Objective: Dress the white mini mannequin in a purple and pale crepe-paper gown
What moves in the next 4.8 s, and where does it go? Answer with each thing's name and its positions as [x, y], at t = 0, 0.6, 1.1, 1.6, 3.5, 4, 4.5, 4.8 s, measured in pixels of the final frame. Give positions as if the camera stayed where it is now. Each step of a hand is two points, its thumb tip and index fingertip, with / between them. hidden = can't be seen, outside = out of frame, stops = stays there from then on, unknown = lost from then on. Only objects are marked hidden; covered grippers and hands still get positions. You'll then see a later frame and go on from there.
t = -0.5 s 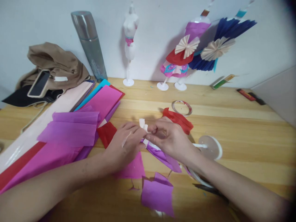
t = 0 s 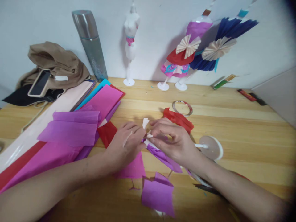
purple crepe-paper gown piece: [166, 159] [163, 151] [160, 156] [164, 157] [161, 147] [162, 152] [163, 155] [160, 155]
pale pleated crepe-paper piece: [147, 128] [149, 132] [148, 131] [148, 130] [144, 131] stops
right hand: [148, 137]/[152, 141] [149, 153]/[152, 147] [155, 141]/[153, 142] [144, 130]/[148, 133] [151, 161]/[146, 165] [138, 144]/[129, 140] [162, 131]/[160, 138] [158, 138]/[159, 140]

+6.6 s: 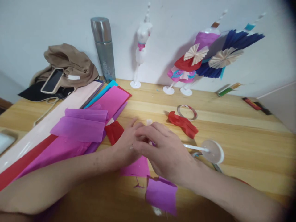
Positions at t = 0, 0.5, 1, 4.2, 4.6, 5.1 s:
pale pleated crepe-paper piece: hidden hidden [148, 136] [149, 135] [149, 134] [148, 126]
scissors with red and yellow handles: [236, 198] [236, 198] [236, 198] [275, 147] [260, 144] [234, 139]
white tape roll: [206, 168] [206, 168] [206, 168] [201, 124] [176, 132] [153, 139]
right hand: [144, 143]/[135, 151] [140, 155]/[134, 147] [204, 159]/[202, 162] [251, 150]/[230, 138] unknown

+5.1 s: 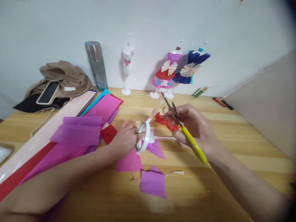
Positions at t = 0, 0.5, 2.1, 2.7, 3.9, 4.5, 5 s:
pale pleated crepe-paper piece: [139, 127] [139, 127] [141, 139] [144, 132] stops
scissors with red and yellow handles: hidden [214, 109] hidden [142, 150] [131, 151] [134, 151] [143, 149]
white tape roll: [143, 137] [148, 140] hidden [205, 134] stops
left hand: [140, 140]/[145, 137] [138, 139]/[143, 137] [138, 137]/[152, 130] [145, 141]/[152, 131] [142, 139]/[144, 137] stops
right hand: [169, 132]/[170, 119] [187, 113]/[208, 99] unknown

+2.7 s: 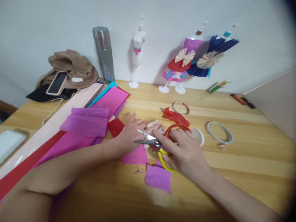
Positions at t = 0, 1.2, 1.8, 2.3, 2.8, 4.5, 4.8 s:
pale pleated crepe-paper piece: [152, 126] [153, 126] [153, 126] [153, 126] [153, 127] [148, 133] [148, 133]
scissors with red and yellow handles: [160, 144] [150, 144] [153, 145] [159, 144] [156, 143] [199, 162] [200, 167]
left hand: [152, 136]/[160, 126] [149, 133]/[150, 132] [150, 135]/[148, 134] [150, 134]/[148, 134] [151, 134]/[148, 134] [139, 131]/[155, 122] [139, 131]/[155, 121]
right hand: [162, 143]/[154, 133] [156, 143]/[149, 133] [157, 147]/[149, 134] [156, 144]/[150, 133] [156, 144]/[150, 133] [191, 153]/[189, 156] [193, 155]/[194, 158]

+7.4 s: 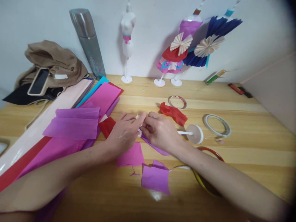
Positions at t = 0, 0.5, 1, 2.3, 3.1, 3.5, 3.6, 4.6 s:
purple crepe-paper gown piece: [155, 147] [154, 147] [145, 139] [152, 143] [152, 143] [154, 147] [154, 146] [149, 134]
right hand: [144, 126]/[145, 129] [144, 125]/[143, 129] [142, 128]/[138, 130] [146, 124]/[145, 129] [145, 127]/[145, 131] [148, 129]/[147, 133] [151, 131]/[151, 134] [141, 133]/[144, 132]

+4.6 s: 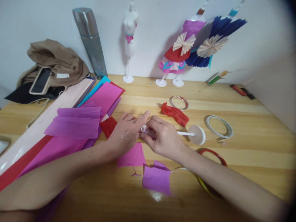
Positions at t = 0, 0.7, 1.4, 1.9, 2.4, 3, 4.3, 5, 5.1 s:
purple crepe-paper gown piece: [151, 134] [144, 131] [154, 144] [153, 139] [148, 135] [148, 135] [156, 145] stops
right hand: [142, 134]/[146, 133] [148, 136]/[145, 138] [150, 138]/[149, 137] [146, 132]/[147, 135] [148, 132]/[148, 134] [147, 132]/[147, 135] [144, 125]/[150, 126] [149, 124]/[152, 128] [150, 124]/[152, 127]

